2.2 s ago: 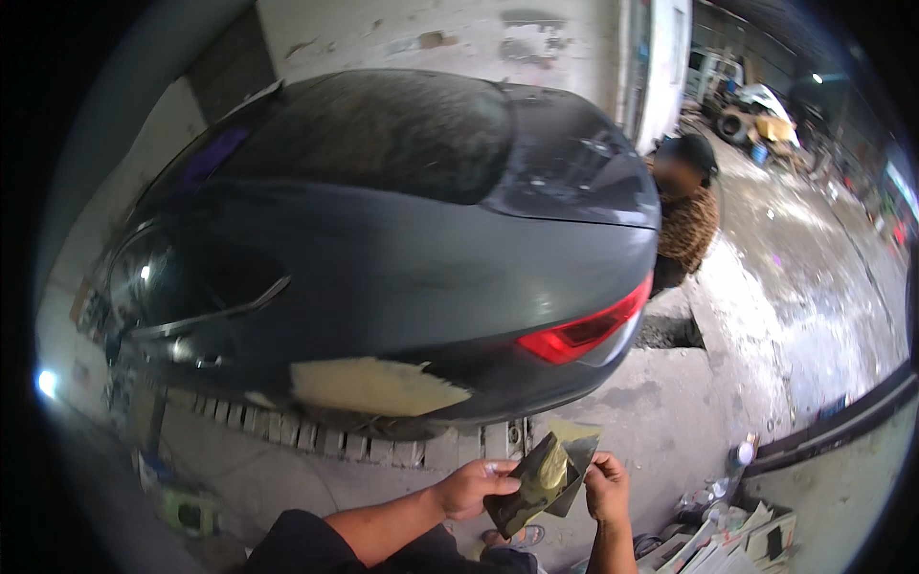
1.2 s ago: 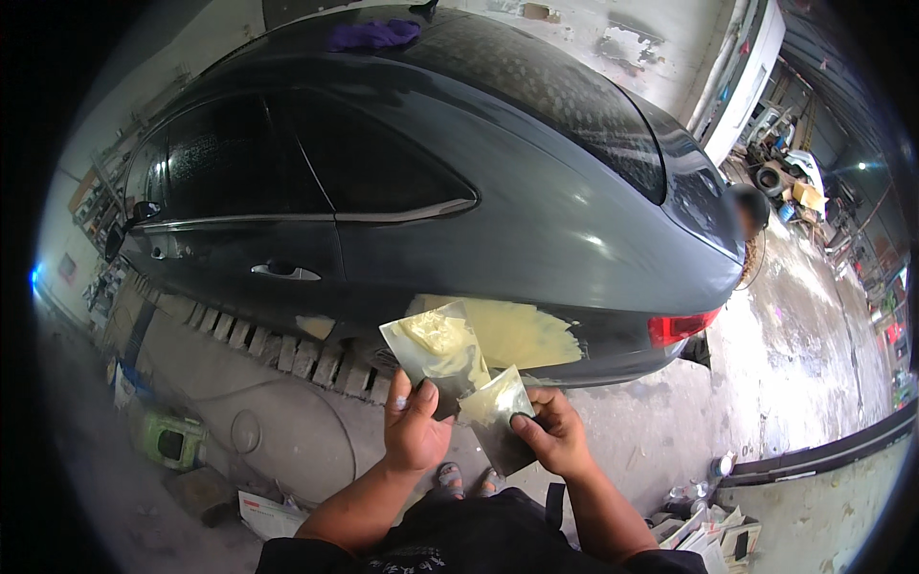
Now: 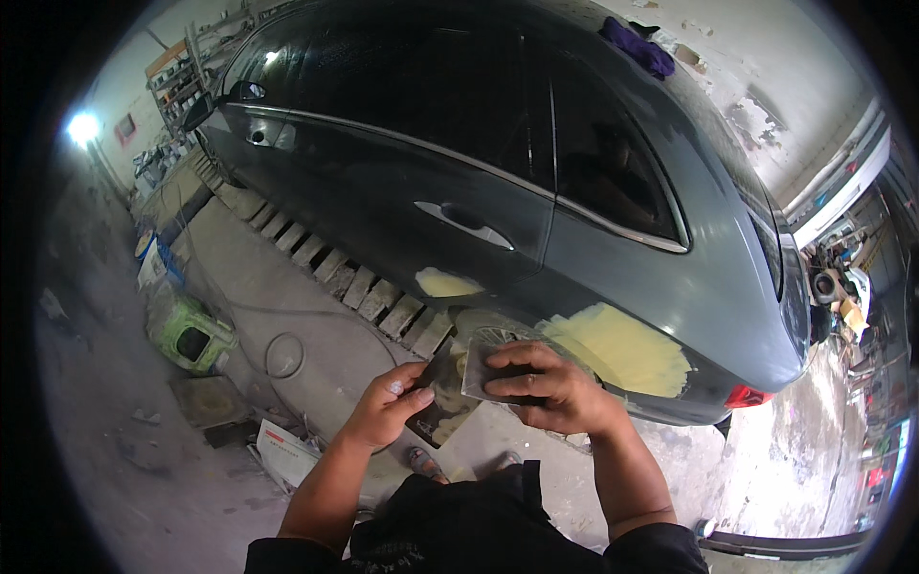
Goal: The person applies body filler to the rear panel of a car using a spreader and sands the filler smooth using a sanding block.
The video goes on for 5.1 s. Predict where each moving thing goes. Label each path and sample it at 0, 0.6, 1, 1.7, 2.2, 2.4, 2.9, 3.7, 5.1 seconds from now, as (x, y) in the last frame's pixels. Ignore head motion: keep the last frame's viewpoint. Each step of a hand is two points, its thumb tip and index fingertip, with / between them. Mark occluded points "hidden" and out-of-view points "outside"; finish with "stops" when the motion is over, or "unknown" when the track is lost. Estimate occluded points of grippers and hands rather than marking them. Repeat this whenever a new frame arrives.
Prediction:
metal plate with a blob of yellow filler: (442, 399) (400, 293) (374, 238) (374, 276) (404, 394) (425, 436) (411, 487) (434, 478) (433, 419)
metal filler spreader: (495, 367) (451, 265) (444, 252) (361, 330) (351, 419) (361, 445) (349, 469) (368, 471) (386, 413)
left hand: (428, 396)/(440, 375) (388, 304)/(389, 287) (363, 252)/(365, 238) (352, 268)/(366, 261) (377, 319)/(391, 320) (427, 236)/(418, 234) (473, 249)/(478, 230) (459, 260)/(468, 243) (410, 275)/(405, 274)
right hand: (525, 407)/(493, 387) (467, 304)/(447, 271) (453, 283)/(442, 254) (367, 324)/(378, 320) (374, 420)/(377, 422) (384, 454)/(388, 456) (366, 485)/(368, 487) (388, 483)/(391, 484) (401, 423)/(402, 425)

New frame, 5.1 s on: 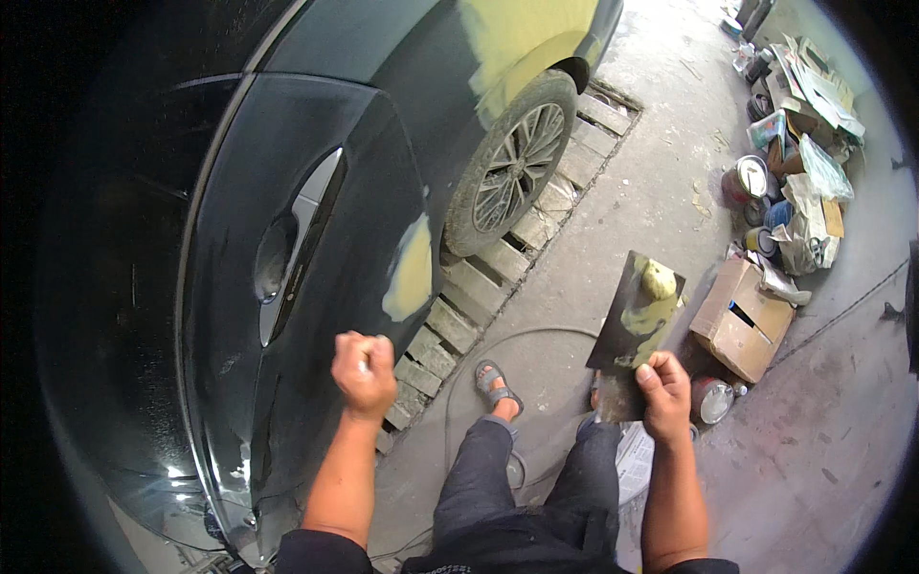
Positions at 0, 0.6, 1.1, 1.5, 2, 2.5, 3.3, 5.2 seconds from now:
metal plate with a blob of yellow filler: (638, 314) (474, 351) (456, 354) (433, 373) (403, 413) (404, 391) (397, 403) (384, 393)
metal filler spreader: (620, 393) (504, 373) (510, 332) (496, 327) (455, 370) (430, 389) (442, 389) (444, 345)
left hand: (382, 340)/(379, 348) (467, 382)/(464, 371) (456, 373)/(456, 370) (440, 395)/(435, 385) (413, 427)/(405, 420) (414, 407)/(410, 402) (410, 417)/(403, 407) (389, 405)/(380, 395)
right hand: (641, 370)/(642, 368) (506, 374)/(508, 370) (512, 337)/(516, 306) (503, 336)/(490, 311) (465, 368)/(443, 357) (450, 404)/(428, 398) (445, 393)/(446, 377) (456, 358)/(441, 348)

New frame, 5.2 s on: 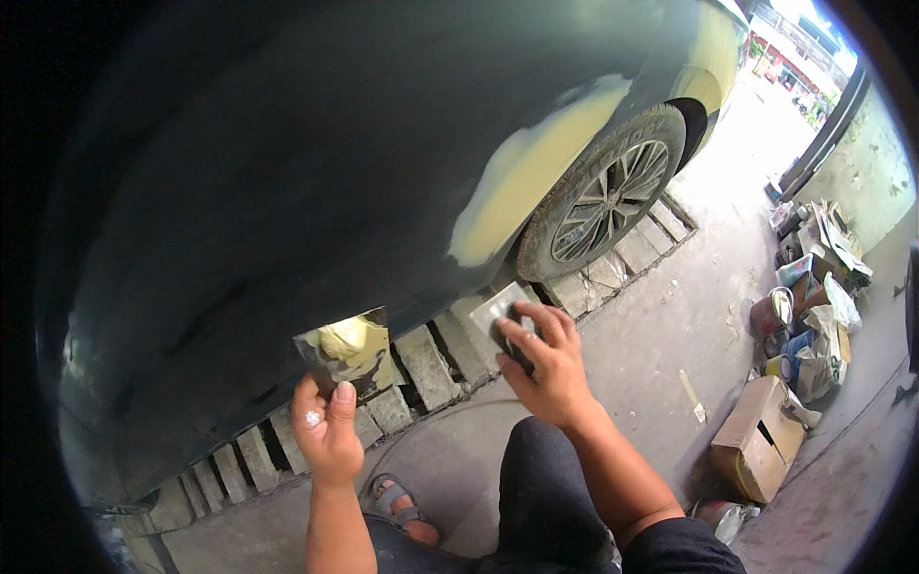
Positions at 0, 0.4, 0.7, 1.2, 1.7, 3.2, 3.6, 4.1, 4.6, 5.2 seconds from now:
metal plate with a blob of yellow filler: (349, 357) (349, 379) (348, 380) (353, 383) (349, 386) (368, 386) (356, 376) (349, 395) stops
metal filler spreader: (507, 324) (492, 249) (462, 243) (448, 247) (465, 263) (486, 304) (448, 339) (443, 254) (468, 271) (495, 278)
left hand: (347, 388)/(337, 360) (342, 394)/(339, 371) (342, 395)/(339, 373) (346, 399)/(345, 380) (343, 402)/(339, 381) (367, 403)/(356, 379) (357, 397)/(345, 366) (349, 415)/(334, 386) stops
right hand: (510, 359)/(503, 324) (495, 288)/(477, 252) (470, 278)/(445, 248) (457, 286)/(433, 254) (466, 296)/(448, 271) (494, 346)/(480, 315) (470, 375)/(445, 347) (449, 287)/(423, 257) (469, 298)/(453, 278) (497, 302)/(480, 282)

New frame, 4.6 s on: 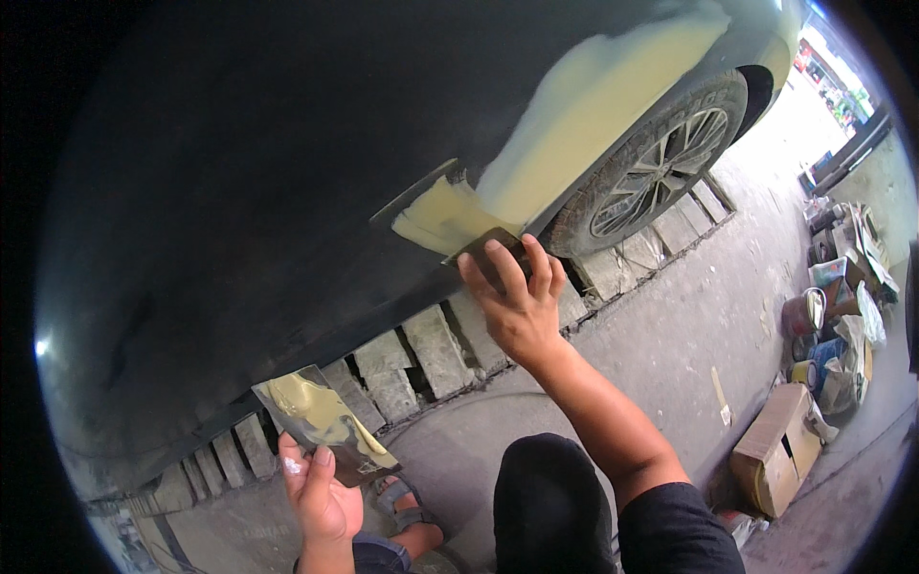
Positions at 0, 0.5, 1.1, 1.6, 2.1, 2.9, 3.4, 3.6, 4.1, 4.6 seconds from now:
metal plate with a blob of yellow filler: (324, 425) (326, 429) (323, 426) (326, 422) (332, 425) (331, 428) (341, 424) (365, 412) (348, 390) (323, 408)
metal filler spreader: (488, 253) (520, 258) (456, 235) (474, 236) (473, 250) (478, 258) (505, 284) (450, 422) (434, 401) (464, 219)
left hand: (326, 454)/(306, 411) (325, 459)/(307, 416) (324, 454)/(306, 414) (327, 451)/(310, 410) (332, 452)/(316, 411) (334, 455)/(316, 412) (341, 449)/(326, 412) (364, 436)/(347, 402) (358, 425)/(338, 393) (332, 443)/(305, 410)
right hand: (488, 287)/(468, 261) (522, 289)/(502, 264) (471, 288)/(433, 244) (476, 289)/(442, 239) (475, 302)/(453, 246) (486, 292)/(465, 262) (503, 321)/(493, 286) (474, 471)/(446, 424) (463, 449)/(431, 420) (477, 280)/(440, 232)

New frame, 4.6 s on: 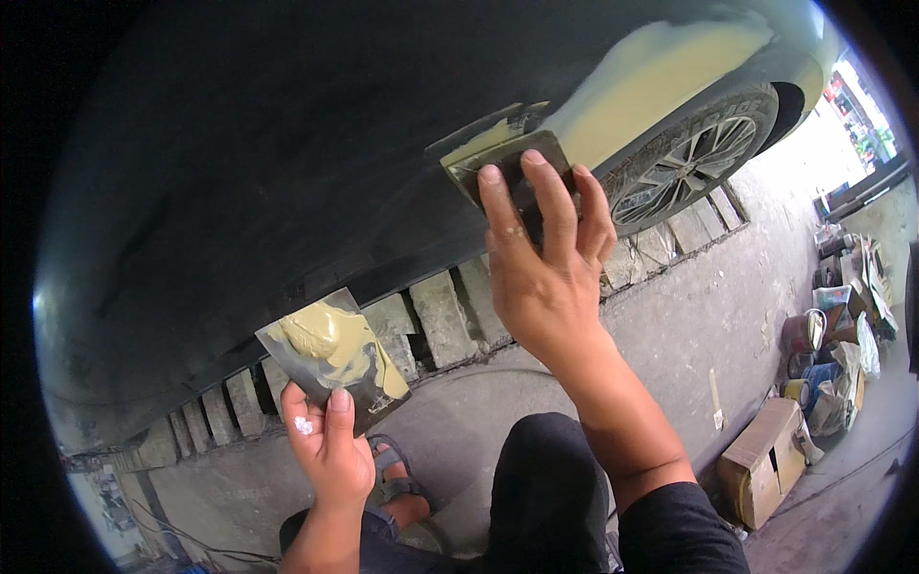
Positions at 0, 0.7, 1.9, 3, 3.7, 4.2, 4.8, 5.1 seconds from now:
metal plate with a blob of yellow filler: (333, 359) (330, 374) (343, 375) (353, 377) (344, 386) (351, 382) (363, 379) (385, 363)
metal filler spreader: (511, 175) (526, 231) (555, 220) (501, 142) (522, 233) (589, 156) (568, 223) (477, 411)
left hand: (339, 397)/(314, 360) (335, 408)/(313, 373) (343, 409)/(324, 366) (348, 407)/(333, 359) (341, 413)/(323, 373) (348, 413)/(332, 369) (358, 407)/(344, 366) (387, 395)/(372, 350)
right hand: (514, 240)/(488, 183) (526, 264)/(506, 233) (551, 252)/(535, 220) (507, 219)/(474, 155) (523, 257)/(501, 235) (588, 215)/(571, 161) (565, 262)/(553, 224) (503, 471)/(471, 421)

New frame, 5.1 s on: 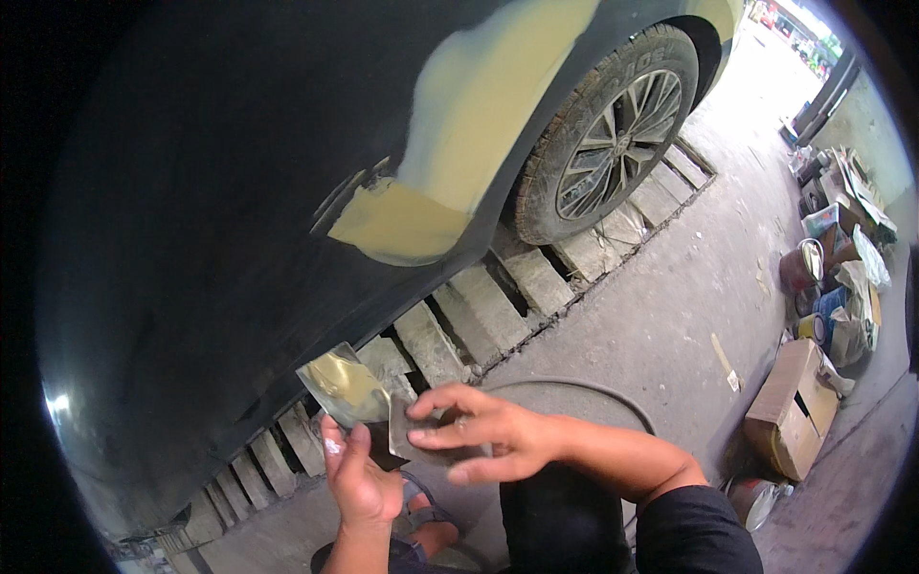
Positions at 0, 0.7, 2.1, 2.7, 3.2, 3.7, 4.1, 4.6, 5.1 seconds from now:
metal plate with a blob of yellow filler: (353, 402) (354, 404) (403, 426) (415, 413) (477, 401) (399, 334) (379, 330) (380, 320) (345, 341)
metal filler spreader: (424, 428) (513, 220) (413, 352) (434, 342) (518, 324) (536, 318) (536, 324) (453, 322) (482, 190)
left hand: (358, 428)/(343, 393) (353, 429)/(335, 389) (386, 435)/(383, 387) (402, 426)/(405, 375) (457, 418)/(470, 367) (407, 380)/(375, 318) (390, 373)/(367, 324) (405, 385)/(367, 323) (359, 384)/(327, 339)
right hand: (462, 479)/(416, 437) (520, 258)/(500, 225) (424, 282)/(474, 227) (462, 302)/(482, 323) (558, 317)/(491, 318) (547, 385)/(541, 327) (553, 379)/(539, 330) (484, 389)/(452, 335) (500, 257)/(460, 195)

